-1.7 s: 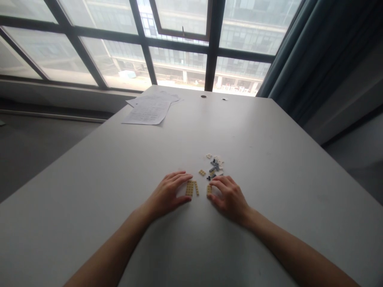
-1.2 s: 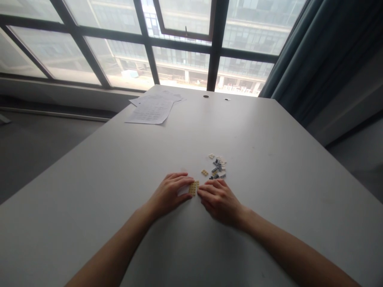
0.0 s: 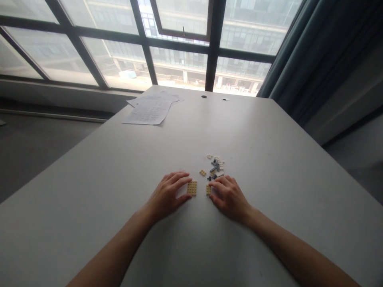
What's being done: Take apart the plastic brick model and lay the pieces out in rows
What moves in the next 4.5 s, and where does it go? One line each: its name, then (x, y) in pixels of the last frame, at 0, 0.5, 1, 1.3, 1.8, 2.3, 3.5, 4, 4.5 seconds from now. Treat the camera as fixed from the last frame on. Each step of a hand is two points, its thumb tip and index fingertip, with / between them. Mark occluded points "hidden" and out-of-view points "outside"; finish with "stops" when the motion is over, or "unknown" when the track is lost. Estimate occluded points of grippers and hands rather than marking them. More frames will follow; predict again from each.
small tan rectangular plate: (203, 173) (203, 173) (202, 172) (207, 168) (228, 166) hidden (229, 167) stops
short gray brick: hidden hidden hidden hidden hidden hidden (199, 194) (202, 194) (226, 182)
left hand: (190, 194)/(192, 180) (189, 193)/(191, 180) (189, 192)/(191, 181) (188, 192)/(190, 181) (188, 191)/(190, 181) (188, 191)/(190, 182) (202, 200)/(198, 191) (201, 199)/(205, 190) (208, 210)/(212, 197)
right hand: (212, 195)/(208, 185) (215, 180)/(212, 173) (201, 172)/(201, 172) (209, 169)/(208, 168) (229, 166)/(229, 167) (214, 168)/(209, 169) (196, 205)/(197, 190) (200, 203)/(200, 189) (230, 179)/(222, 183)

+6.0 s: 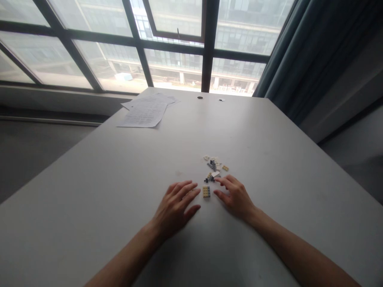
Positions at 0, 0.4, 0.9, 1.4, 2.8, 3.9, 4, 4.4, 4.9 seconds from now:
smooth white tile: (215, 175) (215, 175) (215, 173) (215, 171) (192, 191) (208, 212) (209, 211) (212, 210) (220, 208)
smooth white tile: hidden hidden hidden hidden (219, 159) (221, 209) (219, 210) (218, 210) (223, 208)
left hand: (197, 204)/(201, 191) (177, 182)/(177, 175) (178, 182)/(179, 177) (184, 188)/(185, 180) (188, 195)/(190, 191) (203, 218)/(210, 217) (205, 219)/(211, 218) (211, 226)/(214, 218) (218, 239)/(221, 215)
right hand: (217, 190)/(214, 180) (226, 176)/(216, 172) (218, 173)/(216, 173) (214, 170)/(213, 173) (222, 161)/(214, 157) (223, 213)/(219, 204) (221, 215)/(217, 206) (223, 216)/(219, 213) (225, 214)/(225, 210)

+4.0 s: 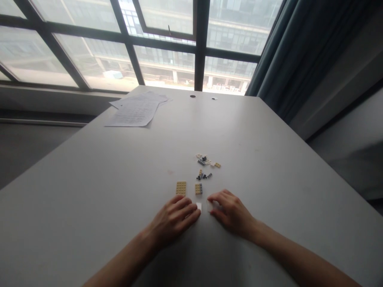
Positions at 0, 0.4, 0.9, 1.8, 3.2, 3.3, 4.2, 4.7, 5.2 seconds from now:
smooth white tile: (199, 207) (203, 207) (210, 204) (214, 199) (216, 204) stops
smooth white tile: (210, 206) (209, 206) (215, 204) hidden (220, 203) stops
narrow gray studded strip: (201, 163) (201, 163) (201, 163) (201, 163) (198, 162) (198, 162) (209, 175) (217, 182) (213, 188)
left hand: (196, 217)/(202, 215) (202, 222)/(205, 214) (209, 235)/(213, 211) (184, 198)/(187, 187) (175, 188)/(177, 181) (174, 188)/(177, 181) (180, 192)/(183, 184) (183, 196)/(188, 192) (185, 199)/(189, 195)
right hand: (213, 211)/(208, 203) (214, 212)/(210, 210) (216, 210)/(216, 207) (218, 210)/(215, 201) (206, 165)/(196, 164) (204, 165)/(196, 164) (210, 178)/(205, 174) (220, 187)/(214, 179) (215, 192)/(210, 184)

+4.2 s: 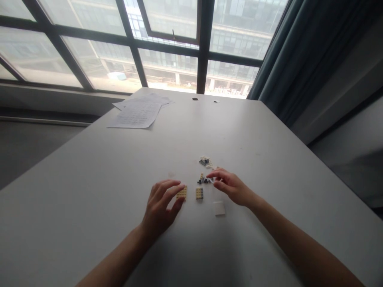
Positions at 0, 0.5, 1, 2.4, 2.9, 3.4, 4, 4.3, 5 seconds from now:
narrow gray studded strip: (211, 180) (218, 187) (214, 193) (204, 214) stops
narrow white studded strip: hidden hidden hidden hidden (214, 160) (213, 157) (190, 212) (193, 209) (174, 196)
left hand: (181, 197)/(184, 189) (184, 201)/(189, 197) (186, 204)/(190, 201) (186, 210)/(190, 208) (185, 209)/(189, 207) (184, 208)/(189, 206) (187, 216)/(189, 213) (193, 223)/(194, 213) (174, 202)/(179, 188)
right hand: (212, 184)/(206, 179) (221, 192)/(215, 184) (216, 198)/(212, 189) (218, 164)/(211, 158) (214, 164)/(210, 161) (214, 158)/(209, 160) (188, 218)/(188, 211) (191, 219)/(194, 206) (215, 193)/(215, 185)

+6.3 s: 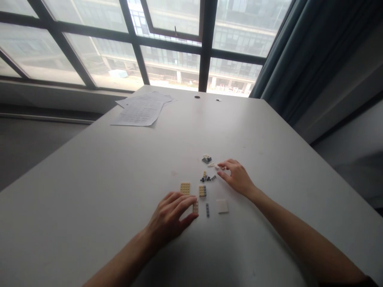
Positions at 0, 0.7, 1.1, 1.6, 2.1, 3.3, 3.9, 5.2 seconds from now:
narrow white studded strip: (196, 206) (200, 200) (213, 189) (219, 190) (218, 191) (217, 189) (219, 188) (221, 190)
narrow white studded strip: (211, 166) (213, 166) (221, 177) (222, 184) (220, 189) (220, 188) (221, 188) (225, 190)
left hand: (195, 212)/(197, 202) (200, 206)/(200, 197) (212, 192)/(212, 188) (216, 193)/(214, 192) (215, 195)/(212, 198) (209, 184)/(209, 185) (225, 214)/(221, 197) (204, 166)/(200, 162)
right hand: (219, 172)/(217, 167) (212, 164)/(211, 165) (223, 175)/(219, 176) (221, 186)/(218, 186) (222, 191)/(219, 188) (217, 191)/(218, 189) (226, 192)/(218, 191) (233, 178)/(231, 173)

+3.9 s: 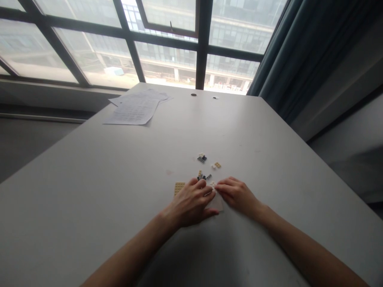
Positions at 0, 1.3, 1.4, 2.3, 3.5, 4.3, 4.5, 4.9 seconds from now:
narrow gray studded strip: (201, 159) (201, 159) (201, 159) (214, 172) (209, 190) stops
left hand: (220, 214)/(216, 196) (199, 165)/(195, 161) (204, 163)/(197, 158) (214, 178)/(215, 166) (207, 196)/(208, 190) (206, 195)/(209, 192) (206, 210)/(204, 201) (205, 216)/(203, 208)
right hand: (221, 191)/(213, 190) (229, 177)/(227, 172) (230, 176)/(228, 171) (216, 174)/(212, 177) (219, 197)/(213, 195) (218, 196)/(211, 193) (222, 192)/(215, 188) (221, 193)/(215, 189)

